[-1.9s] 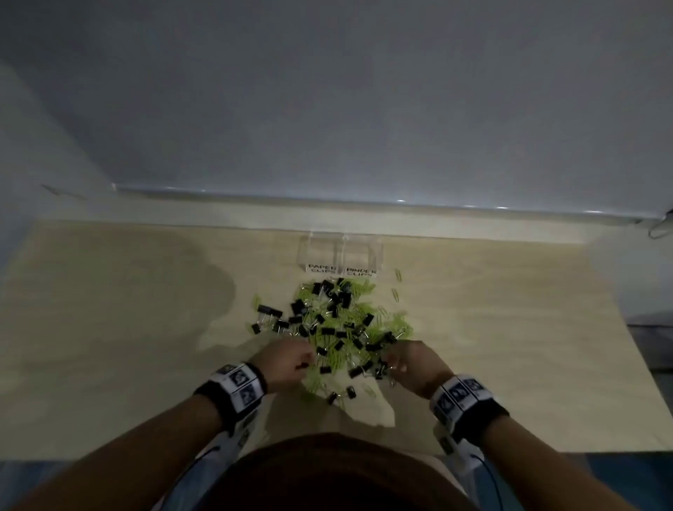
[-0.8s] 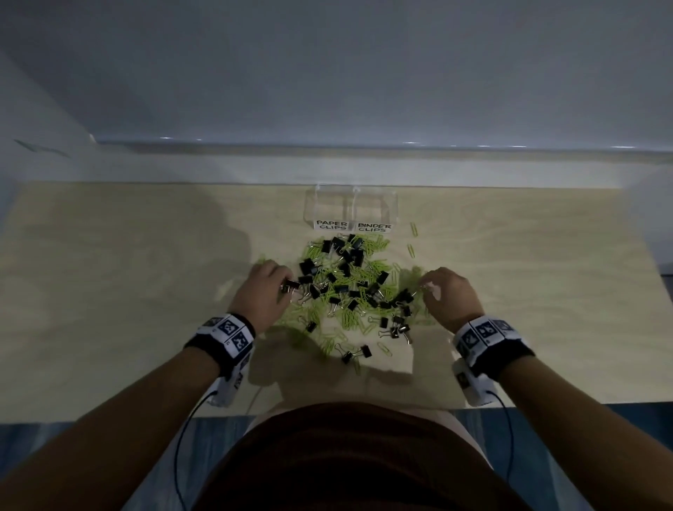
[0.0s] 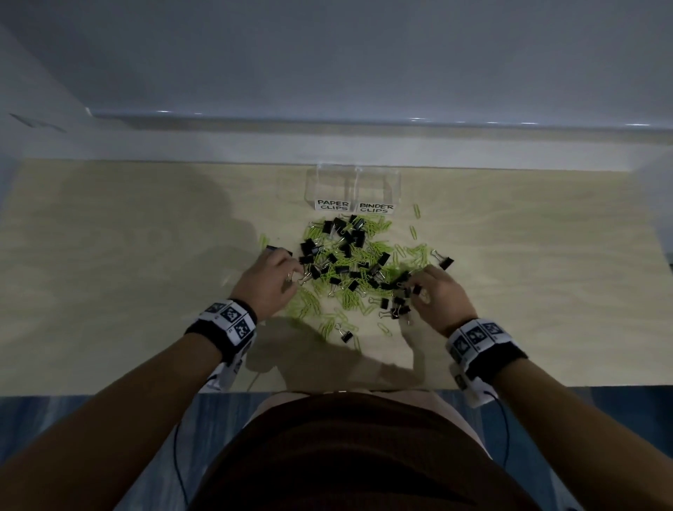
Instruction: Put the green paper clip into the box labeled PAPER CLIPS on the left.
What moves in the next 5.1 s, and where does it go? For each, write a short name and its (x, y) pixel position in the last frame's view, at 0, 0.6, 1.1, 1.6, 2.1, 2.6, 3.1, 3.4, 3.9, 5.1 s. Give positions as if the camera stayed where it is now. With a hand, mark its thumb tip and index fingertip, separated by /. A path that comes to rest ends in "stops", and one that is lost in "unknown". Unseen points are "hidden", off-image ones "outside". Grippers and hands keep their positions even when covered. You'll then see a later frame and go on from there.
bunch of green paper clips: hidden hidden hidden (321, 297) (312, 269) (333, 176) (329, 192) (329, 192) (329, 192) hidden
left hand: (297, 283)/(300, 272) (347, 338)/(359, 331) (303, 317)/(303, 284) (317, 296)/(320, 290) (313, 277)/(315, 279) (335, 178)/(339, 178) (297, 303)/(318, 290) (313, 308)/(320, 292) (321, 284)/(317, 287) (321, 318)/(328, 290)
right hand: (415, 295)/(410, 289) (381, 306)/(377, 299) (363, 318)/(363, 301) (349, 300)/(349, 295) (359, 220)/(359, 221) (362, 201)/(353, 200) (338, 318)/(332, 295) (340, 302)/(338, 304) (355, 283)/(354, 284) (346, 327)/(348, 292)

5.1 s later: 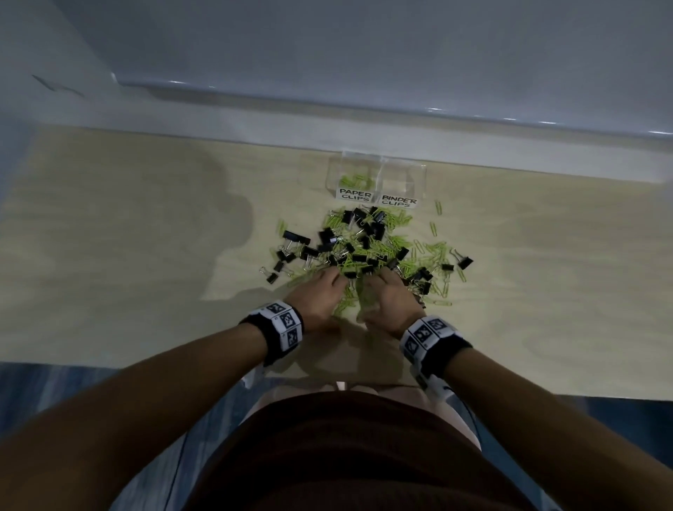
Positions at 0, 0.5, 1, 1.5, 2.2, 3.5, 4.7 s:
large black binder clip: (291, 236) (291, 236) hidden hidden (287, 238) (249, 251) hidden
bunch of green paper clips: hidden (349, 296) (341, 250) (346, 169) (354, 181) hidden hidden
left hand: (336, 309)/(344, 281) (350, 301)/(348, 289) (349, 257)/(343, 256) (353, 176)/(344, 162) (294, 264)/(291, 256) (258, 256)/(260, 249) (281, 223)/(280, 218)
right hand: (361, 319)/(364, 284) (365, 304)/(359, 298) (382, 260)/(385, 260) (374, 163)/(375, 156) (319, 257)/(313, 249) (321, 248)/(311, 245) (305, 236)/(313, 234)

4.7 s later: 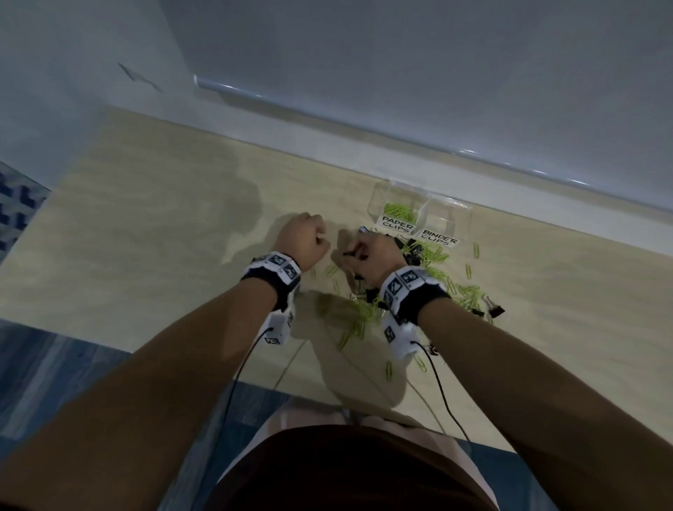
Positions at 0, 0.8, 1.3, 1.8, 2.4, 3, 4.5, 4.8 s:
left hand: (321, 239)/(320, 234) (356, 282)/(364, 268) (305, 252)/(315, 240) (333, 304)/(331, 287) (349, 349)/(352, 293) (372, 317)/(371, 312) (380, 307)/(390, 302) (374, 288)/(372, 279)
right hand: (343, 257)/(351, 256) (370, 302)/(367, 282) (371, 247)/(372, 248) (350, 292)/(336, 277) (397, 368)/(406, 341) (398, 326)/(393, 325) (402, 305)/(394, 297) (409, 311)/(406, 310)

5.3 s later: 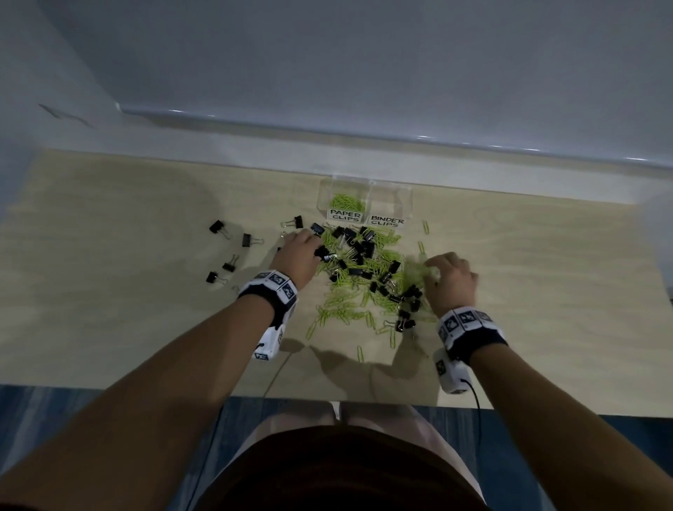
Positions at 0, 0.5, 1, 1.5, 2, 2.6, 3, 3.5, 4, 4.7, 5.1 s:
left hand: (316, 255)/(320, 242) (291, 260)/(292, 253) (319, 265)/(345, 247) (326, 267)/(329, 258) (319, 268)/(330, 256) (293, 257)/(290, 245) (338, 284)/(336, 272) (285, 263)/(287, 258) (388, 292)/(387, 280) (326, 283)/(320, 259) (334, 323)/(336, 291)
right hand: (429, 275)/(427, 268) (368, 276)/(357, 265) (413, 273)/(418, 269) (388, 272)/(380, 263) (349, 277)/(340, 261) (460, 285)/(465, 281) (374, 298)/(375, 286) (400, 282)/(406, 284) (386, 292)/(387, 293) (427, 297)/(435, 285) (344, 321)/(347, 285)

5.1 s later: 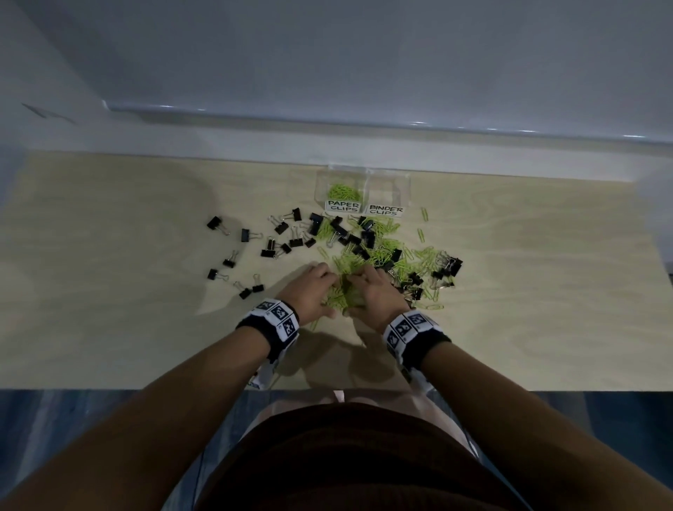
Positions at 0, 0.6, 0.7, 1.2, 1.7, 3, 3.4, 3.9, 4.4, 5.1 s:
bunch of green paper clips: (343, 289) (376, 268) (381, 240) (350, 183) (344, 192) hidden hidden hidden hidden hidden
left hand: (336, 314)/(337, 282) (342, 255)/(342, 253) (344, 225)/(344, 223) (315, 179)/(320, 179) (312, 230)/(313, 216) (328, 232)/(342, 225) (286, 210)/(290, 206) (345, 239)/(342, 234) (334, 238)/(333, 235) (370, 271)/(379, 261)
right hand: (346, 312)/(348, 276) (376, 276)/(371, 271) (376, 248)/(373, 243) (359, 186)/(350, 173) (340, 231)/(328, 221) (358, 241)/(350, 227) (377, 241)/(371, 241) (362, 254)/(349, 232) (425, 244)/(431, 243) (382, 246)/(377, 239)

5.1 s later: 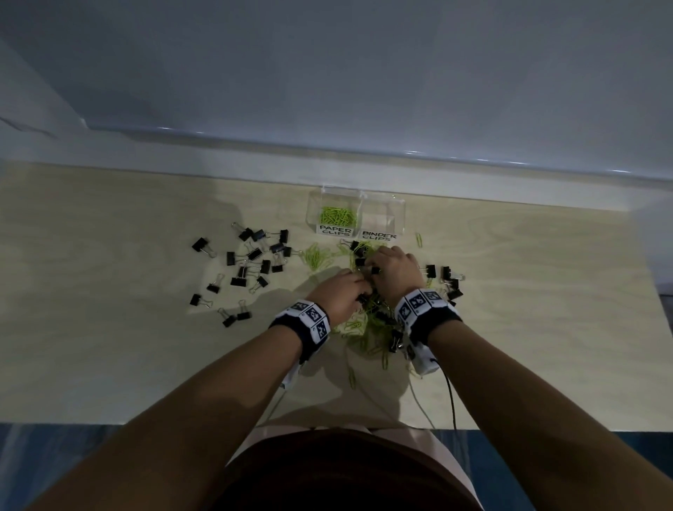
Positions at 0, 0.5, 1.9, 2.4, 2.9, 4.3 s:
left hand: (361, 300)/(370, 289) (334, 271)/(333, 267) (321, 275)/(345, 254) (335, 344)/(327, 299) (325, 298)/(322, 298) (342, 316)/(345, 295)
right hand: (374, 274)/(369, 267) (417, 284)/(417, 276) (378, 285)/(368, 278) (343, 321)/(331, 295) (364, 299)/(362, 293) (355, 312)/(348, 297)

